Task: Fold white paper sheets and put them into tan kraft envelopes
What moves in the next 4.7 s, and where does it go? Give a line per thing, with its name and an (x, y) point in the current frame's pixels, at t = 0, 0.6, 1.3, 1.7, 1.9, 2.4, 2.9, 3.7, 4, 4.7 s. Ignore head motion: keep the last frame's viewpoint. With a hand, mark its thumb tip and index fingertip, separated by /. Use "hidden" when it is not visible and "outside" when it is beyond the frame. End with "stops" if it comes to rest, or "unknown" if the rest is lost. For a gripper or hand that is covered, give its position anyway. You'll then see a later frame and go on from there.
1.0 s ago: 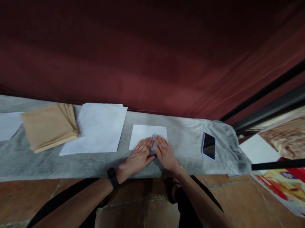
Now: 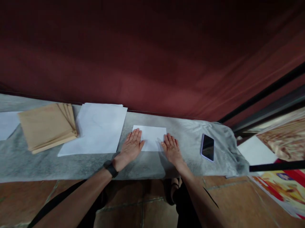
left hand: (143, 141)/(140, 132) (148, 138)/(149, 129) (139, 137)/(137, 128) (147, 151)/(149, 140) (144, 150)/(146, 138) (146, 149)/(147, 138) (141, 144)/(140, 132) (148, 139)/(146, 130) (147, 139)/(142, 129) (148, 151)/(151, 140)
right hand: (163, 144)/(166, 136) (151, 136)/(152, 129) (161, 138)/(166, 130) (152, 150)/(152, 140) (152, 152)/(155, 140) (159, 146)/(162, 136) (158, 143)/(160, 134) (151, 137)/(156, 129) (156, 138)/(163, 130) (149, 153)/(151, 141)

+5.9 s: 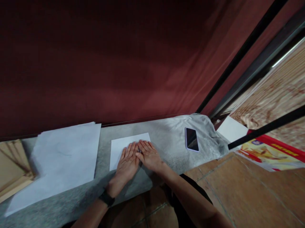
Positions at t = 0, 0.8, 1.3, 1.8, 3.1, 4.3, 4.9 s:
left hand: (136, 157)/(138, 146) (131, 151)/(132, 141) (130, 152)/(126, 142) (133, 160)/(133, 148) (124, 153)/(116, 144) (131, 149)/(130, 140) (126, 148)/(123, 139)
right hand: (136, 154)/(137, 144) (133, 146)/(136, 137) (143, 144)/(147, 135) (141, 155)/(140, 144) (148, 150)/(151, 140) (133, 146)/(134, 138) (135, 144)/(139, 136)

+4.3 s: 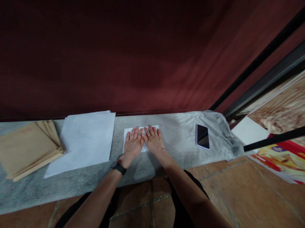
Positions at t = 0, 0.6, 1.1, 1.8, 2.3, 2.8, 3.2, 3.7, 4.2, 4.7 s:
folded white paper sheet: (142, 139) (142, 139) (142, 139) (142, 139) (142, 139) (144, 139) (145, 123) (149, 135) (144, 139) (143, 139)
left hand: (141, 139)/(141, 130) (137, 137)/(134, 128) (131, 138)/(126, 130) (139, 149)/(137, 139) (130, 145)/(126, 137) (132, 142)/(129, 135) (132, 132)/(138, 130) (138, 142)/(137, 134) (129, 143)/(127, 130) (146, 149)/(147, 138)
right hand: (143, 136)/(145, 129) (146, 134)/(149, 127) (156, 134)/(161, 127) (149, 148)/(151, 137) (157, 145)/(160, 135) (145, 156)/(148, 141) (154, 136)/(150, 132) (162, 134)/(161, 134) (163, 143)/(162, 135) (147, 147)/(147, 137)

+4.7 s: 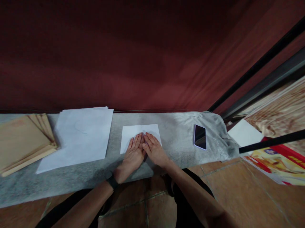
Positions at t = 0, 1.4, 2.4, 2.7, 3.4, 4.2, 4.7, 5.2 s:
left hand: (143, 148)/(144, 136) (139, 139)/(141, 129) (138, 142)/(138, 132) (144, 148)/(146, 138) (144, 140)/(144, 131) (137, 136)/(132, 128) (128, 135)/(123, 128) (129, 136)/(126, 134)
right hand: (145, 145)/(144, 136) (140, 134)/(140, 127) (154, 137)/(155, 129) (144, 146)/(143, 136) (145, 137)/(145, 130) (150, 134)/(154, 126) (154, 135)/(159, 127) (155, 135)/(159, 127)

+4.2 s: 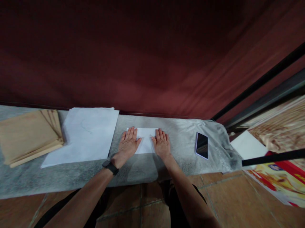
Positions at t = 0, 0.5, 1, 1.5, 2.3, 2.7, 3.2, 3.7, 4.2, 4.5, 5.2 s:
folded white paper sheet: (143, 141) (143, 141) (143, 140) (146, 135) (146, 139) (144, 142) stops
left hand: (140, 139)/(136, 130) (131, 137)/(127, 129) (132, 138)/(130, 135) (134, 128)/(134, 129) (135, 139)/(132, 128) unknown
right hand: (153, 138)/(157, 130) (156, 139)/(162, 132) (157, 139)/(162, 132) (146, 145)/(145, 133) (164, 140)/(165, 135) (164, 147)/(165, 136) (164, 145)/(164, 137) (146, 148)/(147, 139) (151, 147)/(151, 138) (152, 147)/(154, 137) (158, 143)/(162, 135)

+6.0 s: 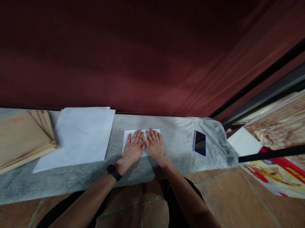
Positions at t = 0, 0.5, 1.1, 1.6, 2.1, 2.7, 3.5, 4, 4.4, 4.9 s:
left hand: (144, 144)/(143, 134) (140, 144)/(136, 133) (141, 151)/(140, 139) (141, 157)/(139, 144) (134, 157)/(133, 147) (138, 163)/(132, 151) (139, 147)/(135, 137) (143, 146)/(143, 137) (142, 141)/(142, 132) (139, 140)/(133, 131)
right hand: (145, 140)/(146, 132) (151, 140)/(154, 132) (150, 147)/(151, 137) (149, 156)/(153, 144) (151, 154)/(156, 143) (151, 156)/(155, 145) (156, 147)/(160, 138) (144, 141)/(145, 133) (145, 139)/(146, 131) (153, 138)/(158, 131)

